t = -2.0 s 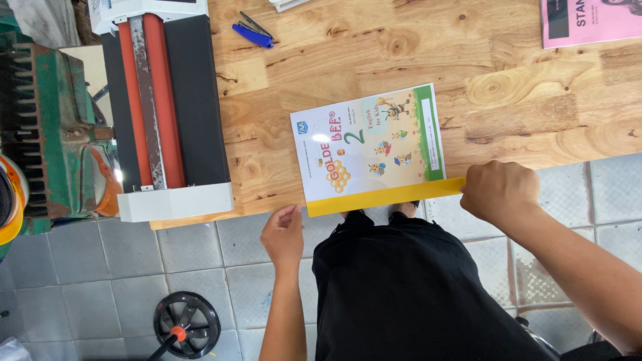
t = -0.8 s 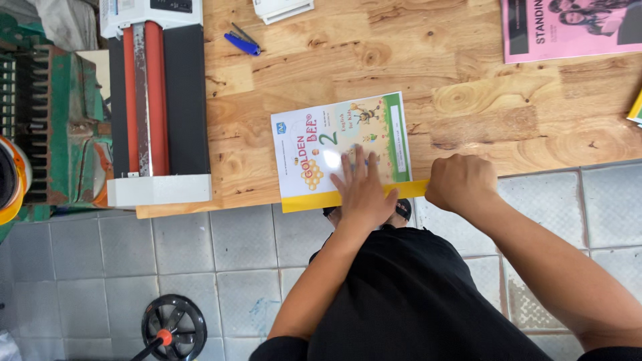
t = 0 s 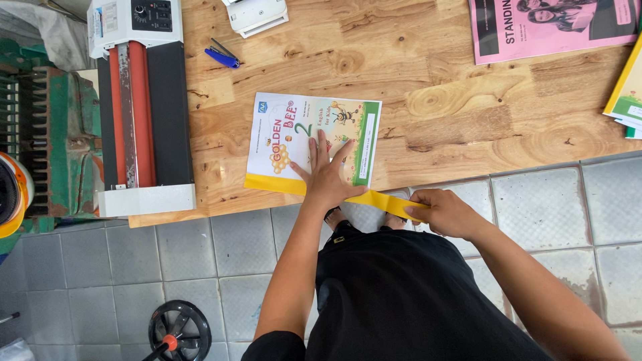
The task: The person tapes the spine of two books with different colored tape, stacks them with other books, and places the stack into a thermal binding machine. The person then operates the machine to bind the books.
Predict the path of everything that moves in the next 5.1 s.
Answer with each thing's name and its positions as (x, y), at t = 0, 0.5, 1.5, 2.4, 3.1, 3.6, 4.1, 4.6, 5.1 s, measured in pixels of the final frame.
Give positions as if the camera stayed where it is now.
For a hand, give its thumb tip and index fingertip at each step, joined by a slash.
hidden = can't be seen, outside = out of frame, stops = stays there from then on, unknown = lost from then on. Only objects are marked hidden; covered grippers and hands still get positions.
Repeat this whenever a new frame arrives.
Golden Bee 2 book: (313, 143) (312, 143) (313, 143) (299, 122) (307, 153) (309, 155) (308, 152) (311, 150) (313, 144)
yellow tape roll: (421, 209) (418, 203) (438, 199) (463, 132) stops
left hand: (366, 194)/(352, 143) (364, 195)/(350, 143) (363, 191)/(352, 149) (223, 130)/(214, 122) (269, 190)/(258, 171) (308, 205)/(307, 191) (311, 198)/(311, 194) (312, 189)/(314, 186) (314, 179)/(299, 145)
right hand: (408, 209)/(413, 218) (403, 200)/(414, 212) (439, 222)/(446, 218) (406, 179)/(388, 177) (350, 208)/(350, 179) (361, 202)/(351, 183) (362, 197)/(362, 192) (360, 185)/(360, 182) (300, 220)/(309, 177)

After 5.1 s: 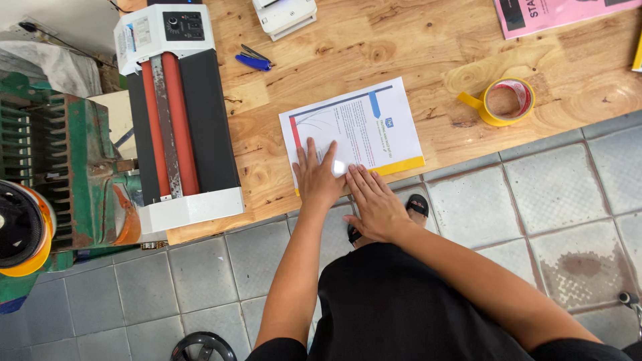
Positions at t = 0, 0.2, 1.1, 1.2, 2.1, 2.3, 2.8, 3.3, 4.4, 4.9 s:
Golden Bee 2 book: (352, 136) (353, 135) (355, 138) (355, 137) (352, 137) (353, 137) (355, 133) (356, 134) (636, 17) outside
left hand: (352, 173)/(334, 142) (353, 176)/(335, 142) (322, 189)/(321, 187) (320, 191)/(318, 192) (315, 183)/(315, 176) (359, 197)/(360, 171) (294, 227)/(295, 179) (364, 211)/(358, 167) (574, 7)/outside outside/(623, 2)
right hand: (346, 215)/(350, 171) (375, 204)/(383, 162) (338, 185)/(335, 176) (335, 187)/(335, 181) (357, 174)/(352, 158) (399, 200)/(384, 153) (402, 198)/(389, 152) (401, 198)/(384, 152) (625, 130)/(630, 119) (577, 140)/(569, 140)

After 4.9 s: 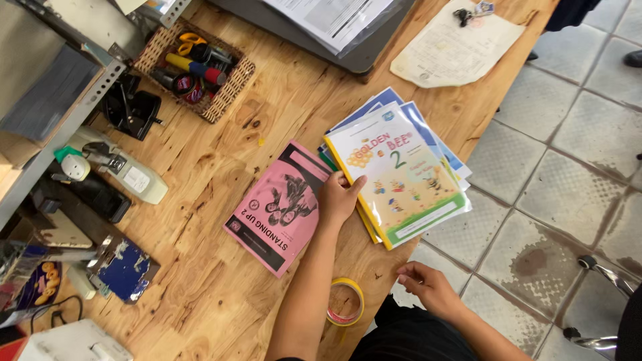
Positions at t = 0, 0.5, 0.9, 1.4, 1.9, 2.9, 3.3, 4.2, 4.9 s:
yellow tape roll: (344, 302) (344, 302) (344, 302) (344, 302) (344, 302) (344, 302) (351, 279) outside outside
pink Standing Up 2 book: (284, 207) (255, 252) outside outside outside outside stops
left hand: (365, 178)/(345, 170) (285, 282)/(266, 252) outside outside outside outside outside outside outside
right hand: (400, 278)/(398, 273) (395, 278)/(393, 270) (358, 338)/(351, 329) outside outside outside (358, 295)/(349, 280) outside outside

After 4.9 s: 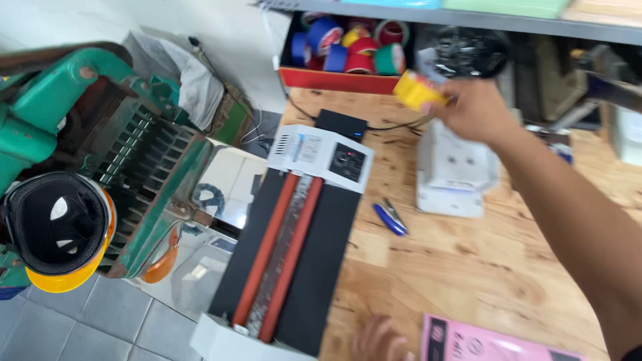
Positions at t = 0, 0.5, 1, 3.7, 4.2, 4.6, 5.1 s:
yellow tape roll: (419, 92) hidden hidden (396, 39) stops
pink Standing Up 2 book: (497, 344) (497, 344) (497, 344) (497, 344) outside outside outside
red tape roll: hidden hidden hidden (355, 99) outside outside outside
left hand: (408, 345)/(401, 332) (404, 335)/(400, 324) outside/(397, 353) (346, 110)/(349, 79) outside outside outside

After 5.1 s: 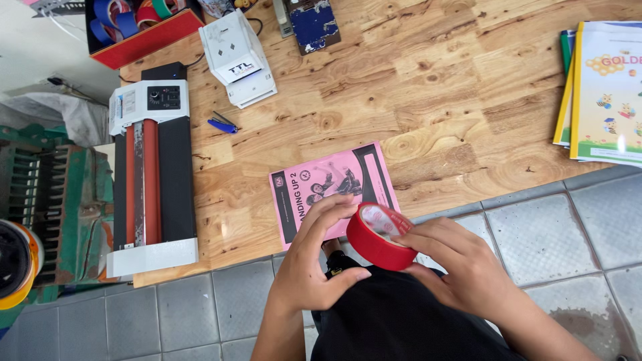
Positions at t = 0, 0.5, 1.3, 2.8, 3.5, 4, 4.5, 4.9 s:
red tape roll: (382, 237) (394, 223) (409, 228) (429, 242) (406, 259) (431, 289) (455, 246) (481, 287)
left hand: (368, 273)/(351, 209) (387, 240)/(368, 197) (372, 229)/(371, 223) (320, 235)/(336, 226) (341, 248)/(341, 244) (289, 247)/(291, 244) (252, 228)/(254, 225) (224, 238)/(225, 235)
right hand: (408, 272)/(401, 239) (407, 263)/(405, 230) (402, 269)/(403, 251) (466, 252)/(457, 227) (444, 290)/(436, 262) (436, 308)/(427, 288) (459, 280)/(478, 269) (492, 280)/(482, 277)

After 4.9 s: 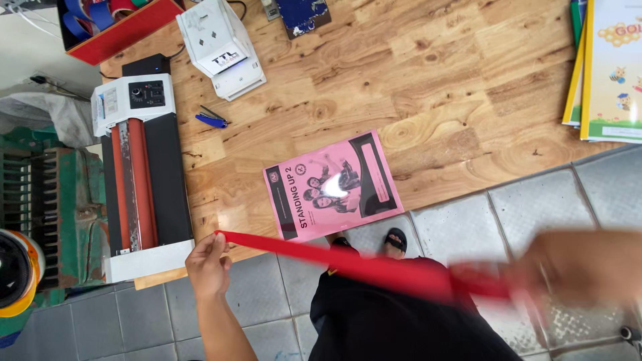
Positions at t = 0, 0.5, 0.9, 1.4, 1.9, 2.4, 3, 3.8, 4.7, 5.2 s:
red tape roll: (487, 281) (510, 215) (487, 222) (475, 214) (504, 206) (523, 203) (520, 197) (509, 196) (499, 198) (499, 197)
left hand: (222, 236)/(224, 233) (249, 260)/(246, 250) (254, 264)/(257, 264) (264, 264)/(266, 262) (288, 263)/(290, 263) (290, 255)/(287, 252) (293, 254)/(291, 251) stops
right hand: (498, 274)/(487, 270) (511, 240)/(517, 223) (490, 234)/(501, 225) (483, 226)/(495, 223) (512, 217)/(515, 213) (520, 213)/(525, 207) (513, 205)/(525, 196) (503, 206)/(524, 202) (501, 198)/(520, 203) (504, 200)/(524, 205)

